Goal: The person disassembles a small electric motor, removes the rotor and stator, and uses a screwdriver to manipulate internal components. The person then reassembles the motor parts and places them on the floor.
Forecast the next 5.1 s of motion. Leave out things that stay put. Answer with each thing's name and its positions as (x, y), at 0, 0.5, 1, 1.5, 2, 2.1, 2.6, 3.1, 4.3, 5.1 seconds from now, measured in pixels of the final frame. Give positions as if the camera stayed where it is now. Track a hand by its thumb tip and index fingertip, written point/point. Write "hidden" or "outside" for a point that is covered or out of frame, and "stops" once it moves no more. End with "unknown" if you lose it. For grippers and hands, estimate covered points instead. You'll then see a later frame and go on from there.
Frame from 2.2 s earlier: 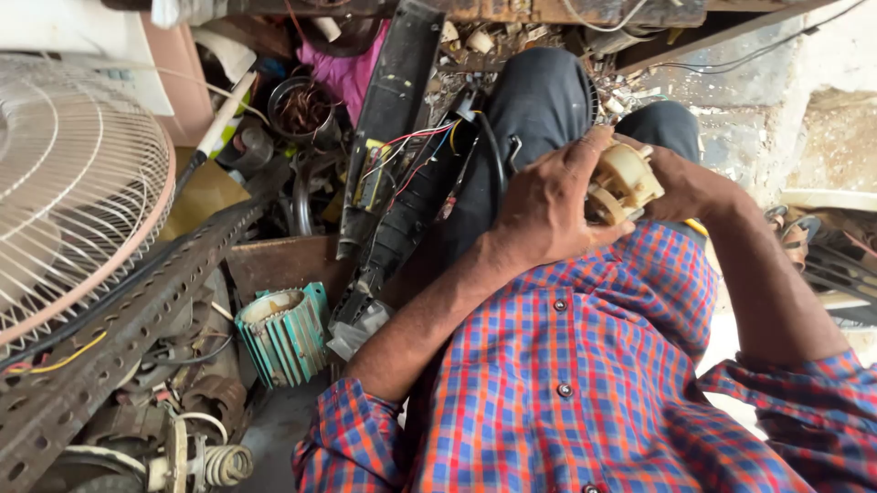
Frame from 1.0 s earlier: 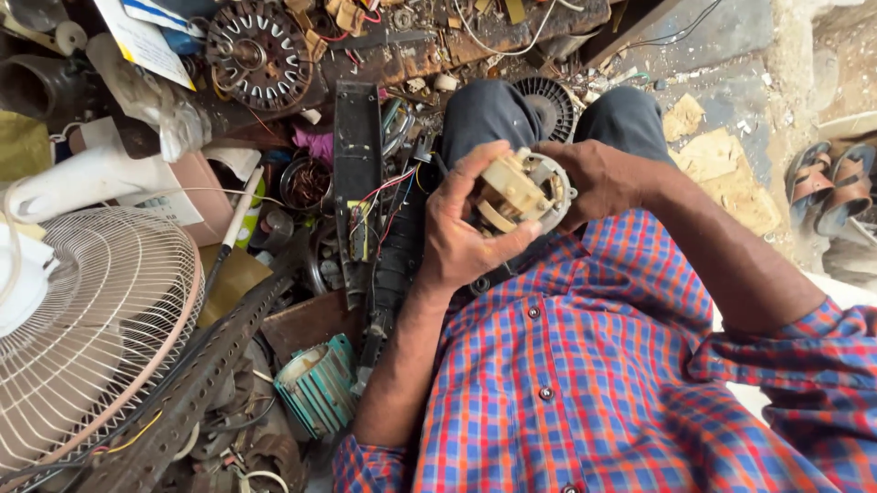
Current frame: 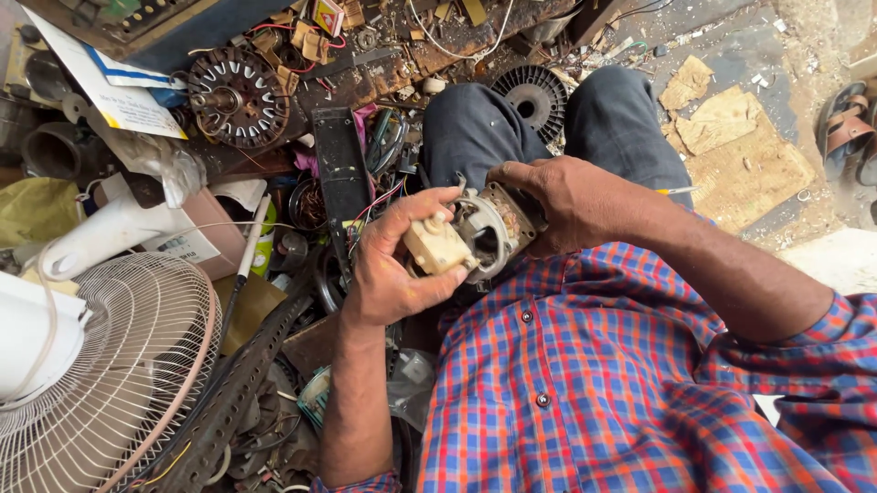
metal motor end cover with cream gearbox: (459, 241) (455, 238) (476, 263) (479, 252) (467, 251) (459, 259) (405, 282) (406, 276) (430, 273) (417, 255)
motor stator with windings: (510, 216) (512, 217) (516, 219) (523, 218) (513, 219) (508, 229) (461, 257) (462, 250) (476, 243) (477, 233)
left hand: (461, 272)/(448, 208) (451, 265)/(438, 198) (482, 298)/(460, 242) (484, 286)/(461, 222) (468, 286)/(452, 219) (459, 299)/(443, 235) (420, 334)/(396, 231) (414, 319)/(402, 249) (431, 304)/(419, 243) (413, 293)/(400, 237)
right hand: (534, 255)/(488, 173) (530, 255)/(493, 174) (541, 253)/(493, 176) (536, 267)/(498, 179) (520, 266)/(505, 172) (514, 276)/(505, 177) (467, 307)/(460, 201) (469, 302)/(467, 199) (475, 279)/(477, 194) (466, 260)/(491, 188)

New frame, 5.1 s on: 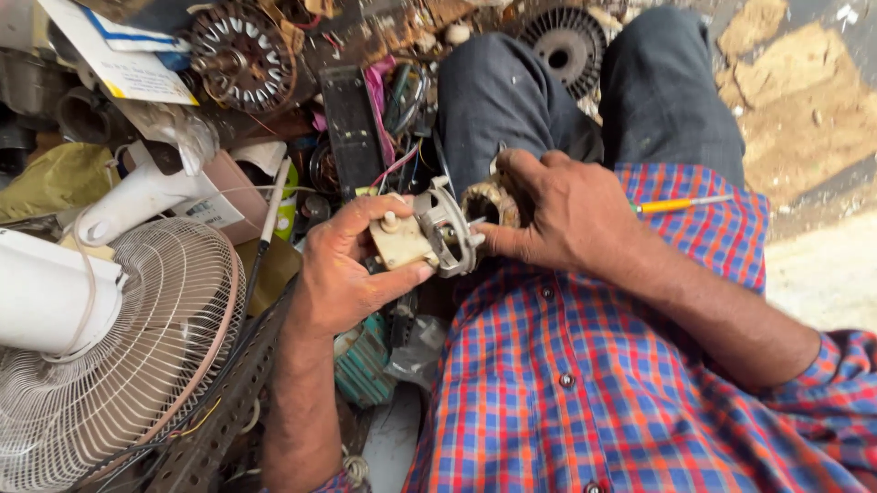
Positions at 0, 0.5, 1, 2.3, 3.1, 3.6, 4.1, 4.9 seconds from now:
metal motor end cover with cream gearbox: (428, 233) (440, 238) (466, 249) (478, 242) (497, 233) (490, 239) (520, 243) (520, 243)
motor stator with windings: (493, 208) (517, 204) (530, 207) (546, 196) (560, 188) (557, 196) (555, 194) (585, 191)
rotor with long steel shaft: (480, 216) (510, 209) (529, 211) (548, 198) (561, 191) (560, 198) (560, 196) hidden
left hand: (424, 272)/(410, 214) (439, 275)/(409, 236) (477, 296)/(428, 228) (503, 303)/(437, 218) (524, 280)/(457, 205) (526, 292)/(455, 201) (498, 291)/(424, 189) (579, 184)/(572, 187)
right hand: (481, 238)/(509, 158) (507, 237)/(525, 161) (532, 250)/(525, 169) (560, 248)/(534, 161) (550, 230)/(562, 144) (537, 252)/(562, 146) (532, 238)/(565, 132) (550, 219)/(594, 112)

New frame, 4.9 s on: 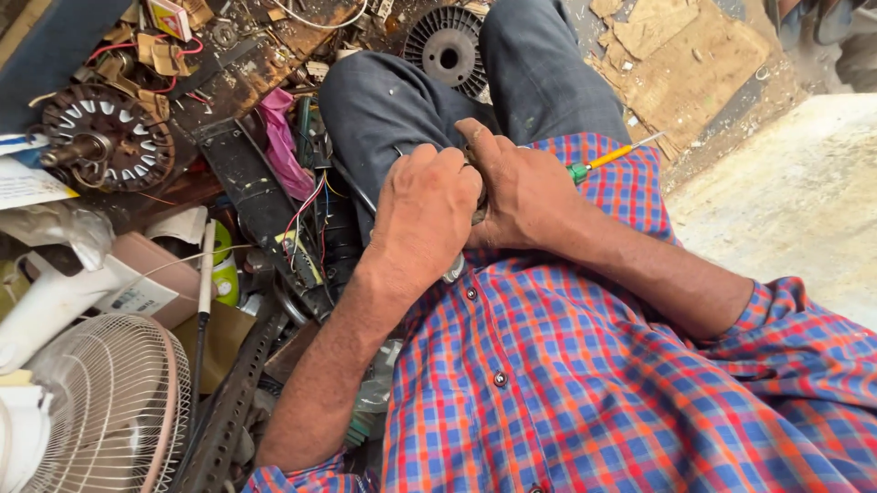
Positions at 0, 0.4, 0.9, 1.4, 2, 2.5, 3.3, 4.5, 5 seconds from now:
motor stator with windings: (480, 196) (480, 202) (453, 187) (451, 188) (453, 190) (451, 190) (456, 192) (456, 192) (449, 205)
rotor with long steel shaft: hidden hidden (446, 182) (446, 183) (444, 185) (442, 184) hidden (444, 186) (433, 201)
left hand: (468, 192)/(464, 197) (467, 187)/(465, 192) (440, 188)/(435, 169) (434, 188)/(440, 167) (436, 187)/(434, 177) (435, 185)/(445, 171) (433, 181)/(436, 186) (428, 168)/(451, 145) (430, 199)/(430, 177)
right hand: (457, 230)/(465, 122) (454, 233)/(462, 126) (440, 243)/(458, 136) (438, 241)/(456, 135) (436, 242)/(453, 138) (439, 244)/(455, 138) (437, 246)/(453, 142) (443, 245)/(457, 144) (439, 259)/(448, 156)

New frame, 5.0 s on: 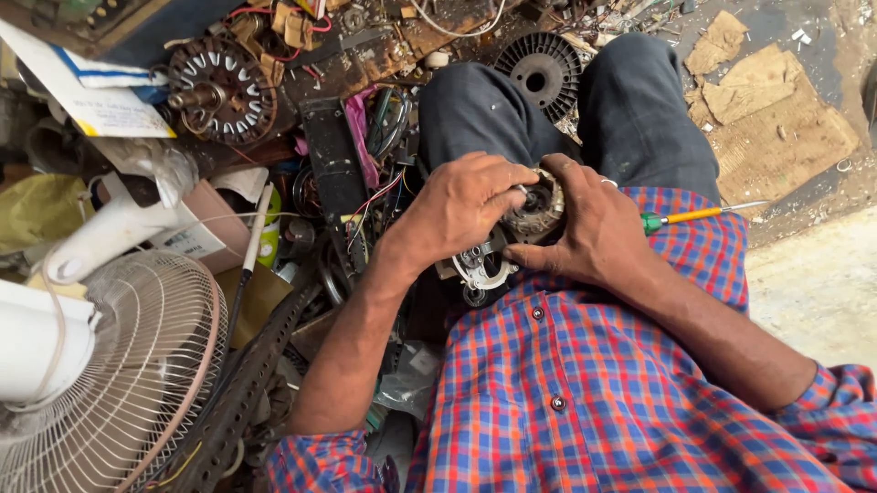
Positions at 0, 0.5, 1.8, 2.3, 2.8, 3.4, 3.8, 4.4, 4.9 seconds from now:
left hand: (528, 195)/(533, 174) (535, 189)/(507, 192) (525, 202)/(526, 182) (533, 206)/(522, 191) (528, 197)/(518, 186) (533, 196)/(520, 188) (533, 197)/(520, 189) (528, 202)/(519, 198) (515, 195)/(510, 188)

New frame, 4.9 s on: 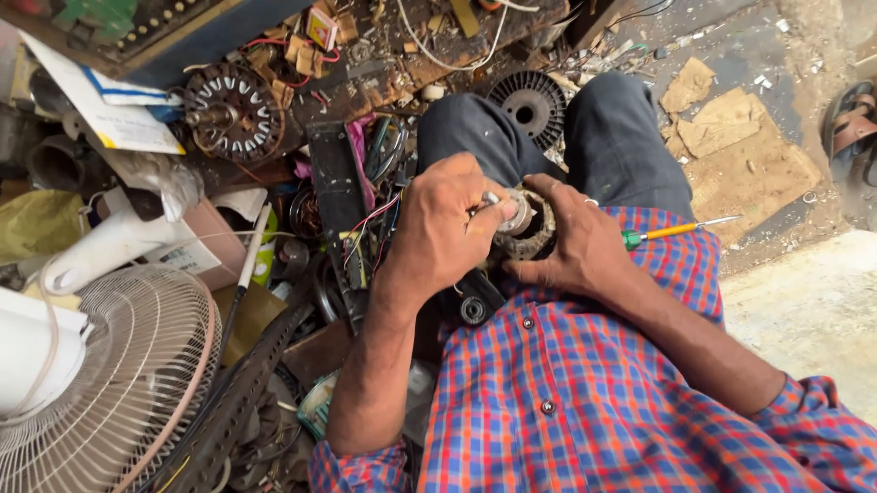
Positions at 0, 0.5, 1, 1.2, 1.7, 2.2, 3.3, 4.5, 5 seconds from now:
motor stator with windings: (528, 226) (529, 233) (527, 226) (525, 229) (526, 229) (528, 238) (528, 229) (546, 242) (551, 236)
rotor with long steel shaft: (511, 214) (512, 231) (519, 239) (517, 240) (522, 245) (527, 255) (387, 259) (495, 210) (482, 223)
left hand: (508, 205)/(504, 199) (520, 244)/(513, 231) (519, 262)/(520, 254) (524, 255)/(518, 240) (535, 263)/(528, 218) (531, 269)/(533, 229) (412, 276)/(374, 228) (504, 233)/(491, 187) (485, 237)/(481, 196)
right hand: (512, 270)/(531, 178) (513, 280)/(535, 187) (511, 278)/(537, 186) (508, 286)/(535, 186) (505, 276)/(532, 187) (503, 274)/(530, 192) (517, 280)/(546, 192) (551, 245)/(561, 215) (542, 226)/(564, 202)

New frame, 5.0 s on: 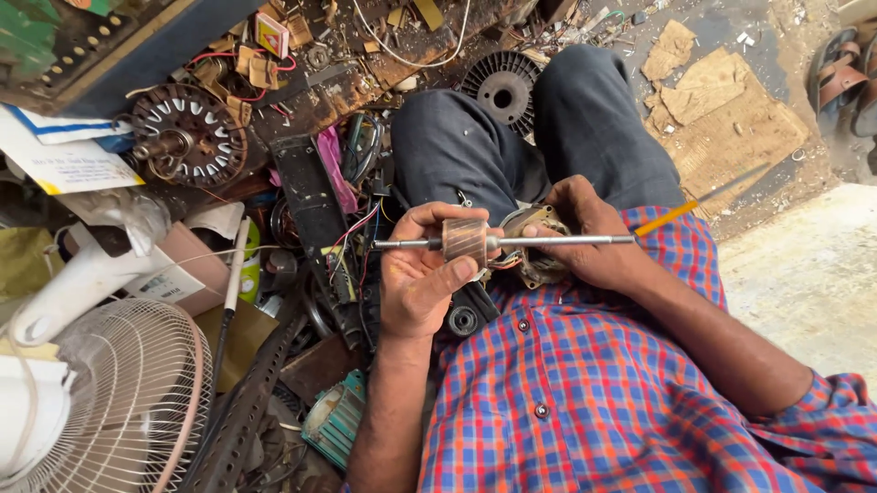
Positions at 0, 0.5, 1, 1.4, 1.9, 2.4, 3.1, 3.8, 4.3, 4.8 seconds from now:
motor stator with windings: (539, 246) (500, 265) (475, 291) (475, 291) (475, 291) (475, 291) (495, 256) (497, 243) stops
rotor with long steel shaft: (465, 242) (415, 238) (431, 225) (439, 229) (430, 231) (404, 238) (349, 246) (353, 235) (356, 240) (350, 242)
left hand: (468, 259)/(461, 213) (404, 256)/(409, 211) (433, 258)/(417, 201) (447, 266)/(426, 204) (433, 270)/(415, 209) (402, 272)/(395, 210) (343, 271)/(336, 225) (348, 263)/(338, 216) (352, 265)/(340, 218) (347, 268)/(335, 224)
right hand: (528, 231)/(549, 202) (505, 242)/(520, 224) (475, 235)/(470, 205) (477, 229)/(473, 214) (467, 234)/(464, 222) (498, 225)/(495, 180) (513, 306)/(507, 248) (511, 308)/(509, 249) (505, 305)/(515, 247) (504, 301)/(505, 248)

